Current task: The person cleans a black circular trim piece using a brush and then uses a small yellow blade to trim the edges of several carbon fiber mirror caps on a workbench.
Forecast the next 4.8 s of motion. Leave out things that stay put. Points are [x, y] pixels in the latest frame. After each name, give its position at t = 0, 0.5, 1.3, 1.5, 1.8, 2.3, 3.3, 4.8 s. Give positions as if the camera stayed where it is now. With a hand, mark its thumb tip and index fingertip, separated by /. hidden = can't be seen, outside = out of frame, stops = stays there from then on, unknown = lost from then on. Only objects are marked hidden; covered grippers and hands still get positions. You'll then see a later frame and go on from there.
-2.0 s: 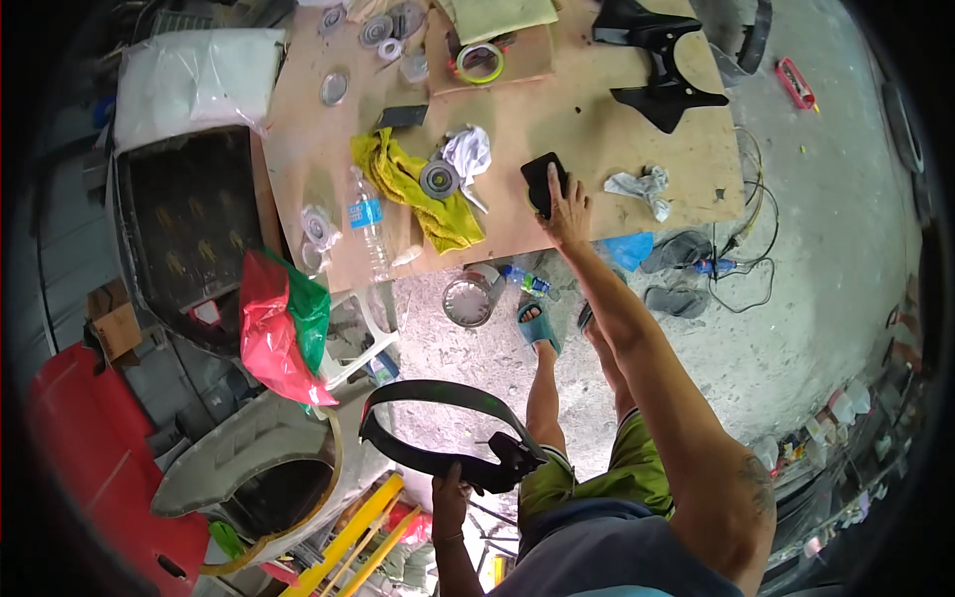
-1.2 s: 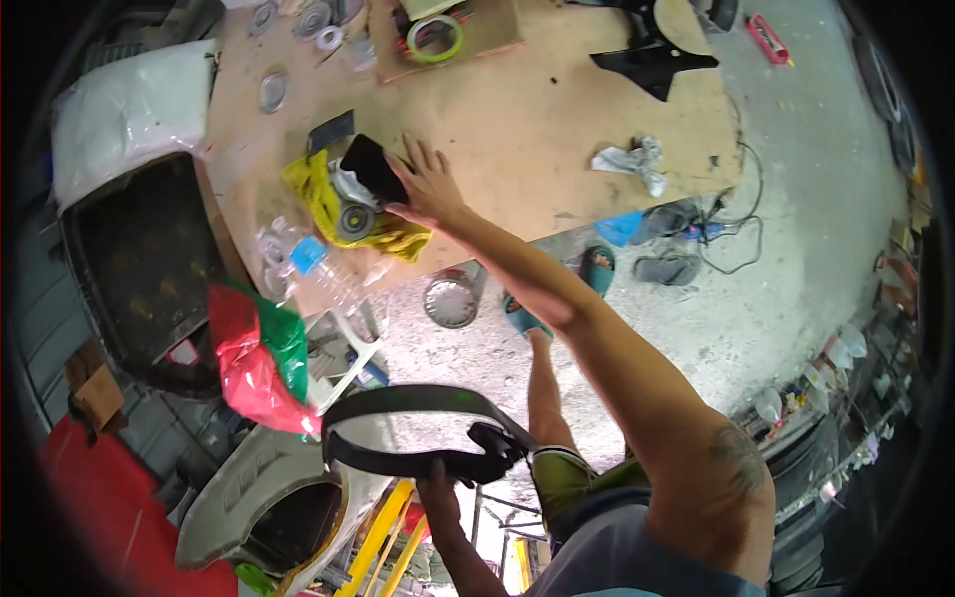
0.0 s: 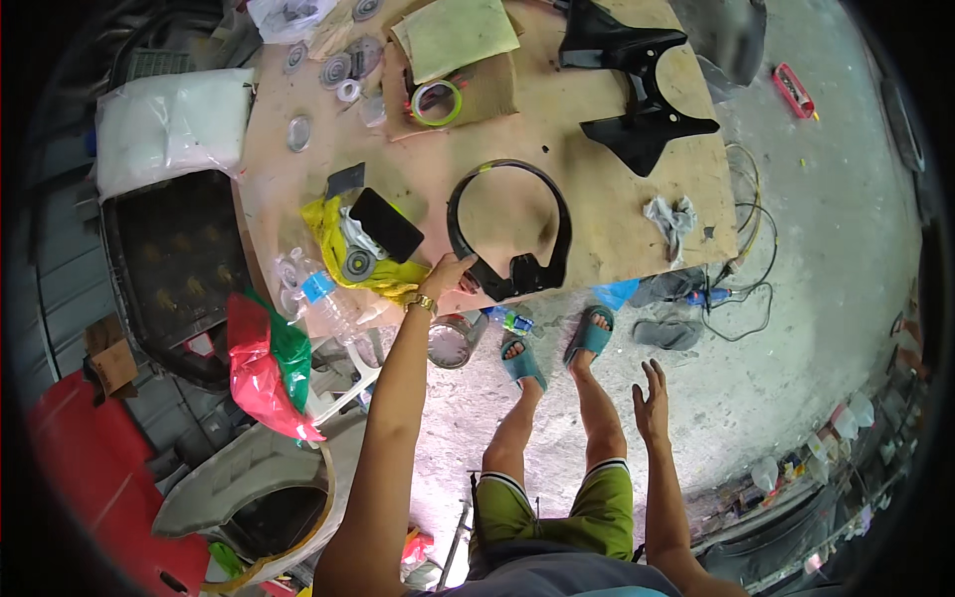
black circular trim ring: [510, 228] [514, 230] [522, 244] [522, 244] [522, 244] [522, 244] hidden hidden
left hand: [476, 252]/[475, 277] [476, 249]/[466, 272] [541, 433]/[531, 431] [551, 438]/[541, 435] [578, 503]/[584, 494] outside outside [653, 542]/[649, 535]
right hand: [639, 388]/[647, 363] [641, 390]/[646, 372] [625, 474]/[626, 462] [598, 509]/[600, 497] [575, 572]/[589, 559] outside [490, 569]/[488, 565] unknown

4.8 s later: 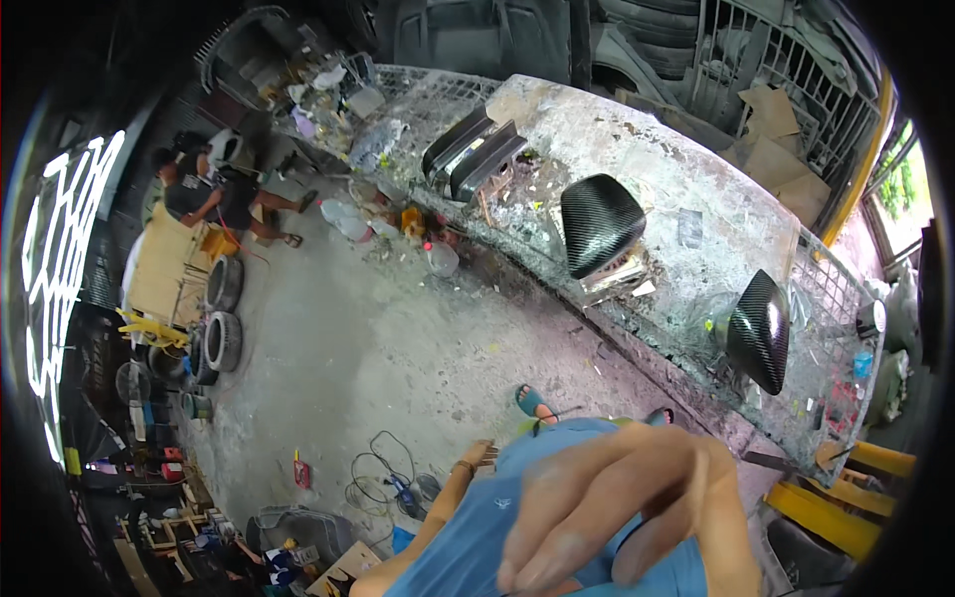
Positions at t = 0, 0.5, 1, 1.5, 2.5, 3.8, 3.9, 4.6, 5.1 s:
dark grey sandpaper piece: hidden hidden hidden hidden hidden [340, 156] [339, 161] [377, 223] [401, 243]
left hand: [494, 438]/[497, 441] [463, 392]/[468, 398] [443, 314]/[453, 327] [446, 305]/[448, 312] [409, 290]/[411, 295] [332, 166]/[332, 168] [330, 172]/[329, 173] [367, 231]/[374, 209] [396, 255]/[410, 227]
right hand: [643, 577]/[564, 547] [360, 336]/[332, 333] [505, 348]/[511, 347] [559, 481]/[556, 481] [587, 470]/[587, 469] [354, 192]/[366, 190] [339, 173]/[350, 173] [378, 235]/[382, 239] [403, 242]/[405, 250]

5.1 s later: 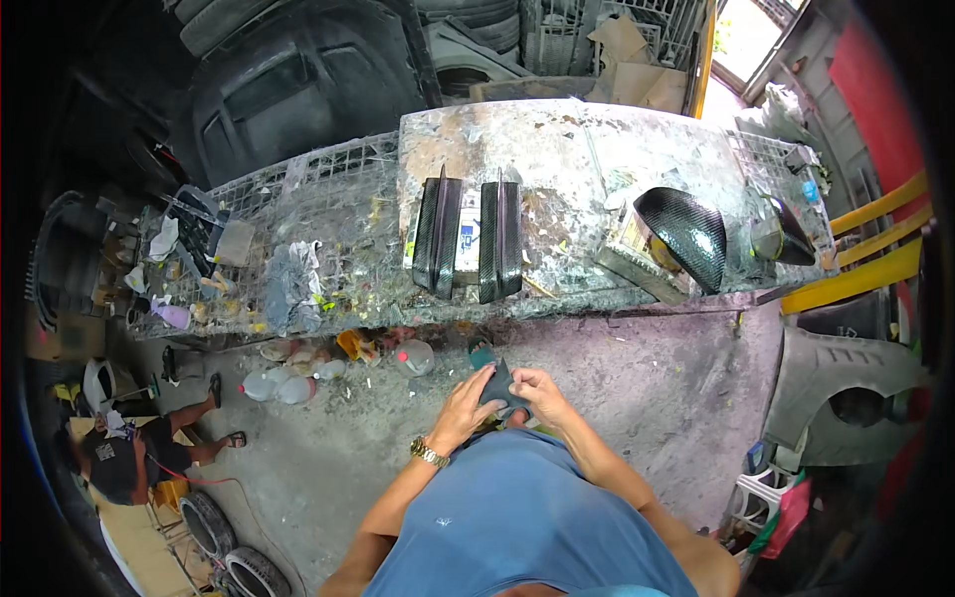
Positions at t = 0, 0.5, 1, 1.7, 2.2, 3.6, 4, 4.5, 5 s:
dark grey sandpaper piece: [501, 387] [539, 337] [525, 312] [543, 293] [567, 258] [547, 255] [541, 268] [566, 265] [580, 296]
long carbon fiber trim piece: [501, 239] [501, 239] [501, 239] [501, 239] [501, 239] [506, 237] [502, 240] [519, 221] [514, 242]
left hand: [501, 404]/[490, 363] [527, 349]/[529, 336] [532, 329]/[536, 307] [541, 300]/[547, 304] [500, 296]/[501, 296] [465, 252]/[487, 262] [466, 250]/[482, 256] [496, 230]/[535, 241] [492, 252]/[523, 260]
right hand: [510, 385]/[520, 392] [527, 340]/[537, 334] [541, 318]/[545, 309] [563, 286]/[547, 278] [566, 246]/[549, 245] [538, 250]/[529, 255] [536, 263]/[528, 271] [558, 262]/[553, 275] [577, 294]/[578, 283]

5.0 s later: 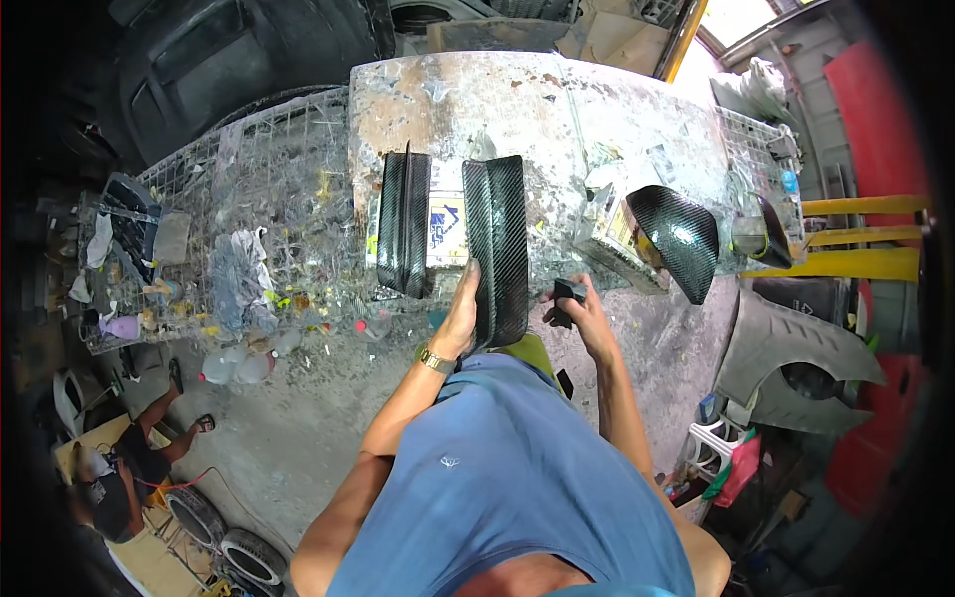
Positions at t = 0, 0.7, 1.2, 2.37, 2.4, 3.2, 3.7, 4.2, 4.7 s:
dark grey sandpaper piece: [564, 303] [573, 344] [576, 338] [553, 386] [550, 396] [551, 401] [540, 301] [542, 263] [523, 357]
long carbon fiber trim piece: [497, 251] [498, 329] [515, 359] [511, 371] [512, 372] [512, 380] [528, 389] [515, 380] [512, 380]
left hand: [471, 260]/[502, 261] [488, 343]/[461, 315] [497, 366]/[484, 343] [482, 369]/[503, 347] [483, 370]/[502, 347] [490, 385]/[497, 358] [510, 399]/[497, 368] [501, 393]/[490, 364] [502, 394]/[489, 364]
right hand: [561, 302]/[561, 287] [570, 337]/[562, 334] [575, 345]/[567, 335] [562, 390]/[537, 380] [566, 397]/[540, 389] [567, 401]/[542, 395] [554, 330]/[531, 317] [564, 276]/[540, 258] [543, 344]/[518, 337]

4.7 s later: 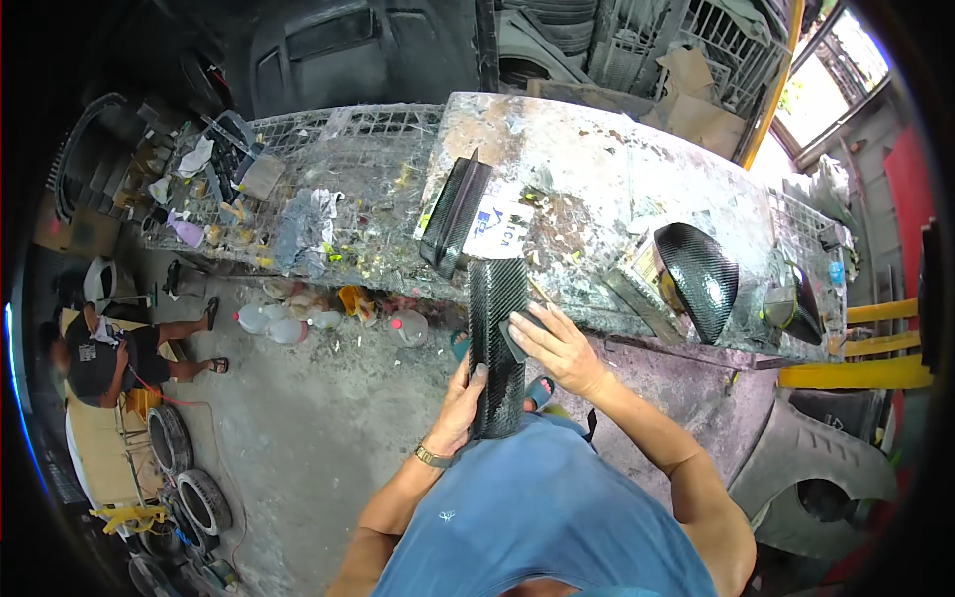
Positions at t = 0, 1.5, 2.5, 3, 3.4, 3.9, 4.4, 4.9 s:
dark grey sandpaper piece: [518, 336] [560, 260] [604, 293] [596, 313] [598, 339] [641, 329] [624, 336] [579, 314]
long carbon fiber trim piece: [498, 346] [526, 322] [506, 303] [537, 286] [545, 286] [561, 264] [566, 253] [463, 231]
left hand: [487, 367]/[487, 343] [506, 327]/[521, 316] [486, 309]/[501, 299] [512, 286]/[535, 281] [520, 289]/[549, 284] [542, 256]/[564, 244] [547, 244]/[571, 234] [429, 246]/[478, 226]
right hand: [540, 331]/[517, 312] [566, 298]/[549, 268] [613, 293]/[604, 275] [593, 307]/[598, 295] [586, 337]/[599, 324] [640, 319]/[657, 313] [614, 332]/[638, 322] [577, 315]/[592, 304]

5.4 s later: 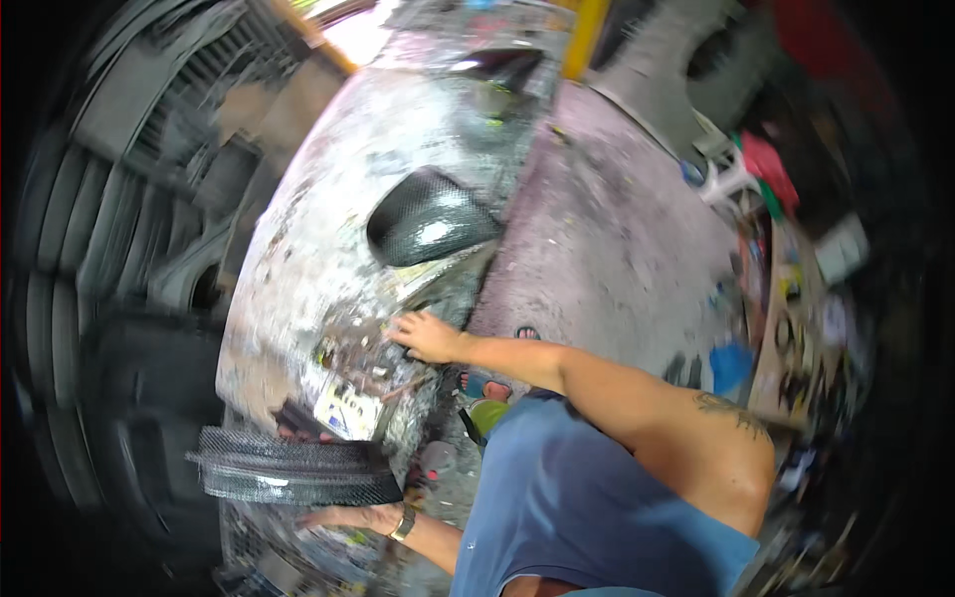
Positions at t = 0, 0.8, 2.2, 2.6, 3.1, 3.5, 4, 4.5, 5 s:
long carbon fiber trim piece: [295, 467] hidden [802, 462] [780, 496] [767, 497] [721, 496] [722, 498] [728, 534] [666, 583]
yellow utility knife: hidden [692, 509] [692, 509] [692, 509] [692, 509] [690, 509] [675, 538] [744, 526] [720, 515]
right hand: [412, 354]/[391, 331] [685, 358]/[684, 356] [650, 499]/[647, 496] [644, 545]/[640, 542] [684, 537]/[679, 538] [677, 514]/[674, 516] [666, 539]/[664, 541] [749, 525]/[748, 520] [722, 511]/[713, 508]

